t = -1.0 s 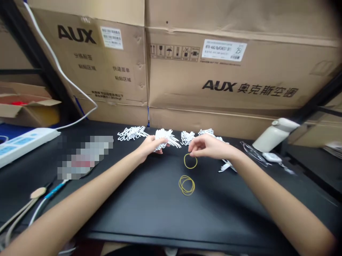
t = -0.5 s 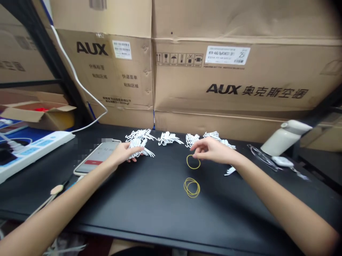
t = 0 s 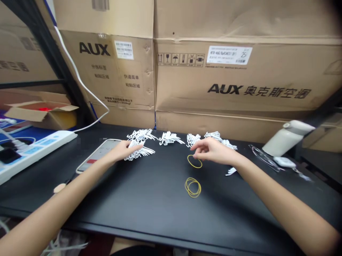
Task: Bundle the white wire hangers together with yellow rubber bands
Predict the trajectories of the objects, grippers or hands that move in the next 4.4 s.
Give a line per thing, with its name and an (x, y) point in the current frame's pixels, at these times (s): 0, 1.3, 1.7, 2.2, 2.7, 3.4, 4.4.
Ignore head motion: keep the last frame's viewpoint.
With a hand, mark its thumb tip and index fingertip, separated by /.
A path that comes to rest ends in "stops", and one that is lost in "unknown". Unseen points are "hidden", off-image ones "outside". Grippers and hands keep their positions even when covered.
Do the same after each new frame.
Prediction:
yellow rubber band: (194, 161) (199, 167) (194, 187) hidden hidden hidden hidden
bundle of white wire hangers: (232, 171) (232, 171) (232, 171) (232, 171) (242, 166) (224, 165) (183, 140)
left hand: (143, 147)/(133, 153) (163, 151)/(164, 143) (193, 183)/(195, 180) (192, 182)/(192, 175) (194, 181)/(191, 177) (195, 177)/(191, 176) (178, 143)/(182, 145)
right hand: (195, 157)/(191, 154) (194, 168)/(188, 163) (197, 185)/(189, 184) (208, 155)/(205, 153) (233, 161)/(232, 151) (217, 164)/(215, 156) (190, 151)/(188, 148)

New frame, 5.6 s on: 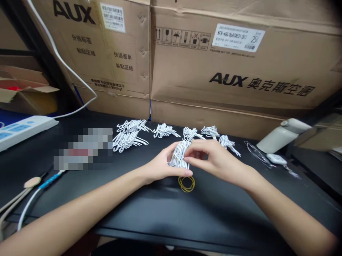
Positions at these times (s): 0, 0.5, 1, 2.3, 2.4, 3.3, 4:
bundle of white wire hangers: (180, 156) (179, 154) (183, 159) (177, 143) (175, 143) (165, 145) (163, 146)
yellow rubber band: hidden hidden hidden hidden (183, 141) (182, 142) (192, 167)
left hand: (191, 174)/(191, 146) (192, 171)/(190, 149) (194, 173)/(194, 157) (183, 155)/(181, 143) (179, 151)/(178, 144) (174, 140)/(173, 142) (171, 139)/(170, 141)
right hand: (185, 159)/(185, 162) (186, 161)/(183, 165) (189, 155)/(191, 159) (190, 137)/(190, 138) (189, 138)/(190, 139) (197, 148)/(196, 149) (197, 166)/(196, 167)

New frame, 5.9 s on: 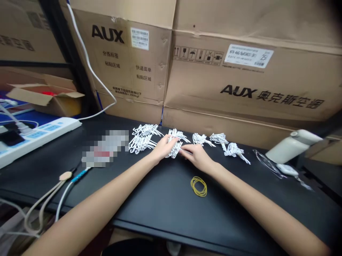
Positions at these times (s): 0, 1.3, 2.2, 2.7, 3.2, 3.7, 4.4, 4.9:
bundle of white wire hangers: (235, 151) (233, 151) (205, 171) (199, 161) (193, 154) (193, 155) (201, 173) (197, 166)
left hand: (178, 138)/(176, 139) (182, 154)/(181, 144) (220, 190)/(215, 178) (215, 178)/(207, 166) (206, 168)/(203, 156) (207, 168)/(200, 157) (208, 191)/(207, 180) (204, 186)/(207, 170)
right hand: (180, 151)/(181, 157) (227, 156)/(231, 146) (215, 187)/(209, 161) (207, 166)/(204, 168) (203, 158)/(199, 160) (201, 162)/(201, 164) (209, 160)/(210, 162) (208, 149)/(210, 155)

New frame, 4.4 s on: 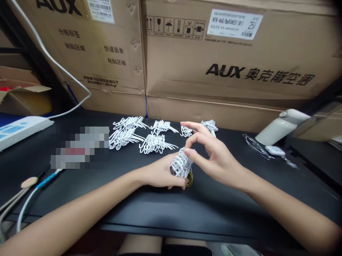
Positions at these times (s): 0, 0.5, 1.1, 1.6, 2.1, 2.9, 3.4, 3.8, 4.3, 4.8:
bundle of white wire hangers: (182, 164) (180, 158) (179, 154) (183, 160) (174, 147) (175, 148) (173, 147) (166, 148) stops
yellow rubber band: hidden (189, 144) (189, 145) (188, 145) (187, 140) (188, 140) (184, 137) (180, 144) (178, 149) (178, 150)
left hand: (188, 183)/(188, 171) (185, 178)/(189, 160) (187, 161)/(181, 153) (187, 170)/(184, 161) (180, 155)/(182, 138) (181, 158)/(184, 141) (176, 154)/(180, 137) (176, 146)/(180, 136) (174, 153)/(180, 155) (174, 153)/(178, 156)
right hand: (186, 151)/(188, 152) (187, 138)/(190, 144) (187, 145)/(191, 142) (187, 141)/(191, 140) (190, 138)/(197, 137) (187, 137)/(191, 138) (187, 138)/(186, 136) (184, 142)/(186, 141) (188, 142)/(186, 142) (184, 151)/(179, 151)

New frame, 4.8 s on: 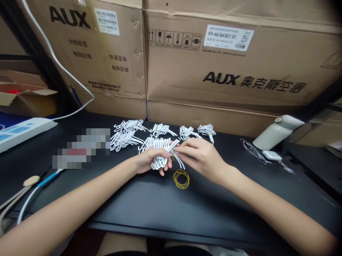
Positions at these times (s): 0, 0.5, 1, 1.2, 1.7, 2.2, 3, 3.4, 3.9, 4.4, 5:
bundle of white wire hangers: (162, 153) (163, 154) (162, 149) (163, 151) (165, 155) (156, 140) (159, 145) (160, 147) (166, 153) (167, 156) (166, 158)
yellow rubber band: (175, 153) (175, 157) (185, 156) (183, 157) (180, 158) (194, 154) (189, 178) hidden hidden hidden hidden
left hand: (171, 156)/(175, 159) (172, 158)/(173, 161) (170, 149)/(177, 139) (172, 151)/(179, 140) (175, 157)/(179, 159) (163, 139)/(169, 131) unknown
right hand: (180, 154)/(175, 154) (180, 157)/(180, 162) (197, 160)/(196, 162) (195, 164)/(193, 167) (184, 157)/(182, 159) (201, 160)/(203, 164) (192, 168)/(189, 174) (186, 160)/(188, 163) (176, 157)/(177, 155) (178, 156)/(179, 158) (178, 157)/(180, 159)

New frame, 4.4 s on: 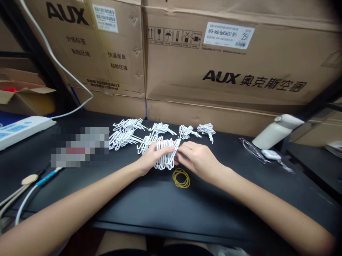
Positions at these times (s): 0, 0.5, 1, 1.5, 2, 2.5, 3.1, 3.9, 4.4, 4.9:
bundle of white wire hangers: (166, 154) (165, 157) (165, 156) (165, 157) (165, 157) (165, 157) (165, 157) (180, 139) (185, 146) (189, 148)
right hand: (178, 154)/(179, 157) (177, 156)/(179, 158) (181, 151)/(181, 154) (182, 153)/(182, 155) (179, 157)/(181, 159) (176, 161)/(174, 161) (176, 162)/(178, 167) (186, 148)/(188, 151) (193, 150)/(195, 151) (202, 149)/(199, 147)

